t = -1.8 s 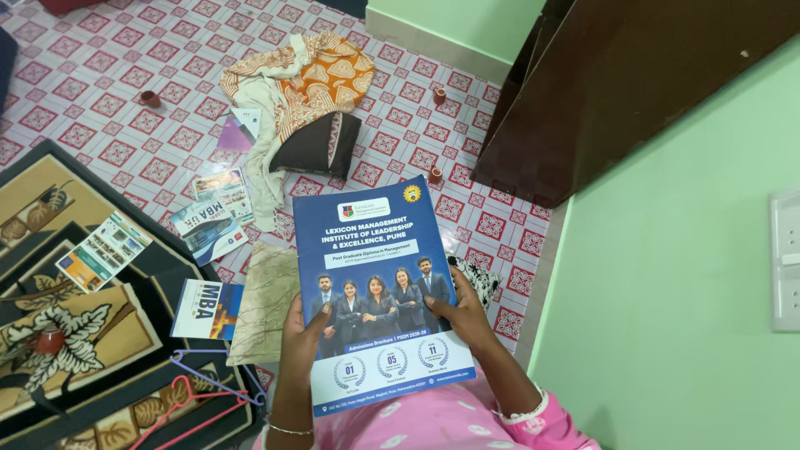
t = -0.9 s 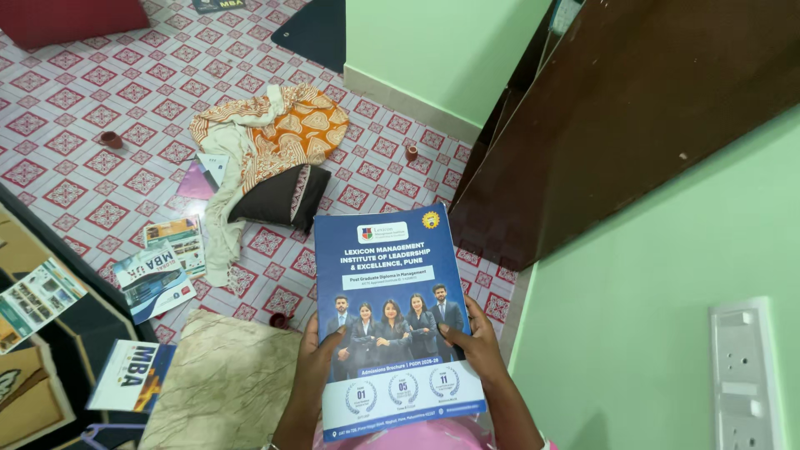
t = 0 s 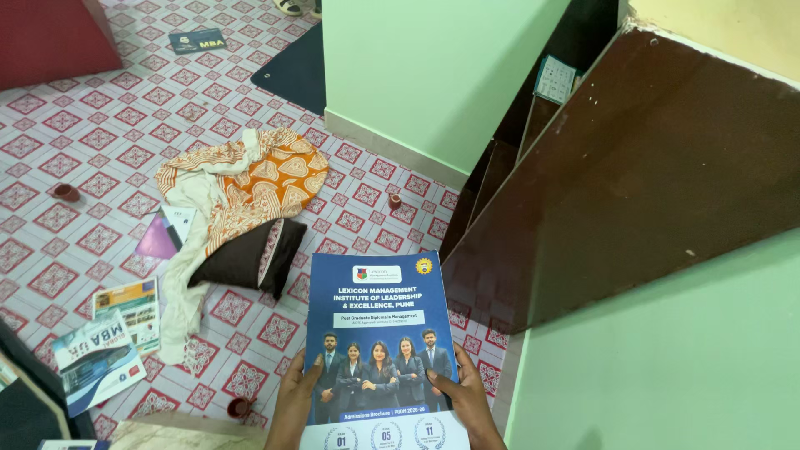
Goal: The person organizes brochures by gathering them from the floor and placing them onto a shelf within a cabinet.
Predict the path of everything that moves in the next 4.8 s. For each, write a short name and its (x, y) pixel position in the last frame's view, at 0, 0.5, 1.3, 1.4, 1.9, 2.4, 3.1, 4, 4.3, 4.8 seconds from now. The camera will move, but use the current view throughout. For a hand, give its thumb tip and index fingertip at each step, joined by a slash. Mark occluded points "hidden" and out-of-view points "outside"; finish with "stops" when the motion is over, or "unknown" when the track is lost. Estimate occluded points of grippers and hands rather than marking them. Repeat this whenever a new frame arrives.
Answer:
blue Lexicon brochure stack: (380, 354) (360, 198) (438, 109) (449, 107) (490, 101) (496, 107) (504, 109) (532, 151) (531, 144) (536, 136)
left hand: (320, 359)/(323, 344) (317, 184)/(323, 178) (415, 84)/(420, 92) (427, 84)/(432, 92) (462, 76)/(473, 80) (474, 85)/(487, 88) (481, 94)/(493, 97) (496, 124)/(510, 139) (503, 126)/(515, 128) (518, 119)/(525, 122)
right hand: (429, 374)/(440, 342) (390, 222)/(404, 211) (451, 132)/(466, 137) (460, 126)/(474, 132) (490, 122)/(504, 138) (487, 122)/(500, 137) (485, 118)/(500, 135) (498, 168)/(523, 182) (494, 164)/(523, 177) (505, 154)/(528, 164)

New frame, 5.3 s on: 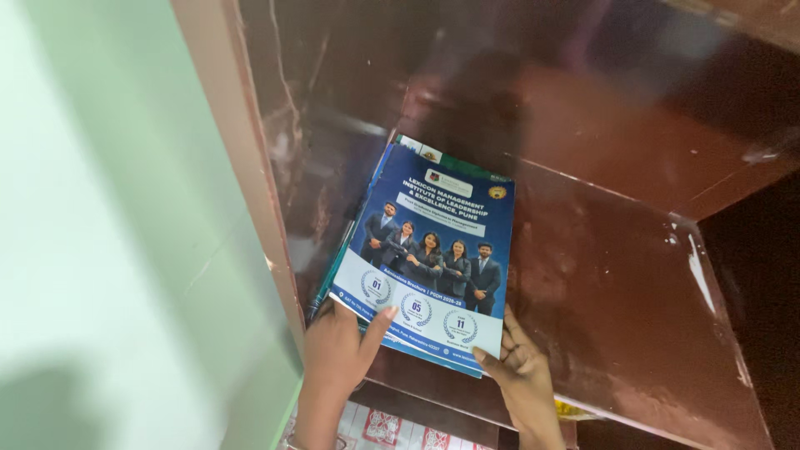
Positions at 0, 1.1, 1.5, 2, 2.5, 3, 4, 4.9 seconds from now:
blue Lexicon brochure stack: (429, 254) (428, 252) (436, 219) (472, 253) (471, 247) (456, 235) (464, 229) (473, 234)
left hand: (390, 309)/(364, 289) (400, 355)/(334, 312) (445, 377)/(384, 330) (410, 322)/(387, 325) (408, 300)/(393, 291) (396, 301)/(381, 306) (397, 299)/(392, 295) (418, 299)/(418, 298)
right hand: (475, 354)/(498, 306) (468, 355)/(510, 309) (429, 340)/(443, 297) (465, 360)/(466, 325) (460, 349)/(462, 311) (439, 340)/(449, 302) (446, 339)/(454, 306) (453, 340)/(461, 314)

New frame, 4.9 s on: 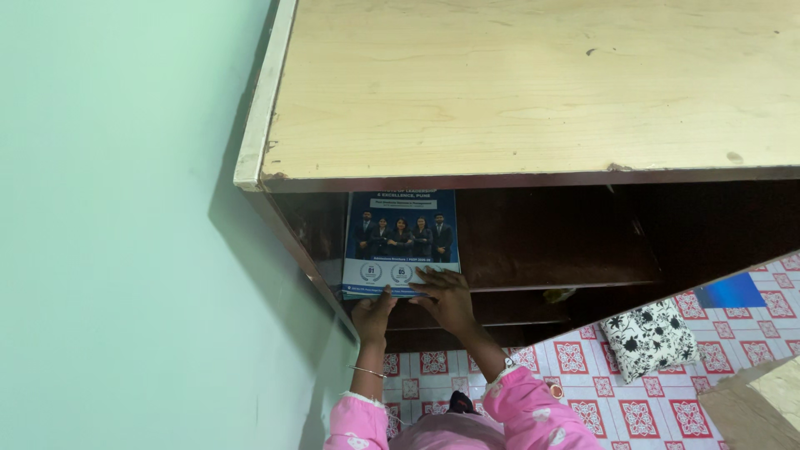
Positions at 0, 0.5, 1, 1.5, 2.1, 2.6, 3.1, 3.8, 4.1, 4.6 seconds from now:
blue Lexicon brochure stack: (401, 234) (400, 234) (395, 235) (392, 234) (392, 232) (384, 253) (384, 257) (384, 264) stops
left hand: (387, 287)/(389, 285) (388, 288)/(388, 285) (383, 289)/(383, 286) (378, 287)/(377, 283) (380, 288)/(380, 290) (346, 297)/(349, 297) (350, 305)/(357, 304) (351, 305)/(347, 307) (358, 306)/(343, 307) (369, 305)/(346, 304)
right hand: (413, 302)/(412, 285) (412, 302)/(411, 285) (409, 302)/(407, 286) (414, 302)/(408, 283) (423, 295)/(424, 275) (428, 263)/(445, 241) (429, 271)/(440, 236) (428, 269)/(442, 238) (428, 267)/(441, 240) (417, 273)/(434, 252)

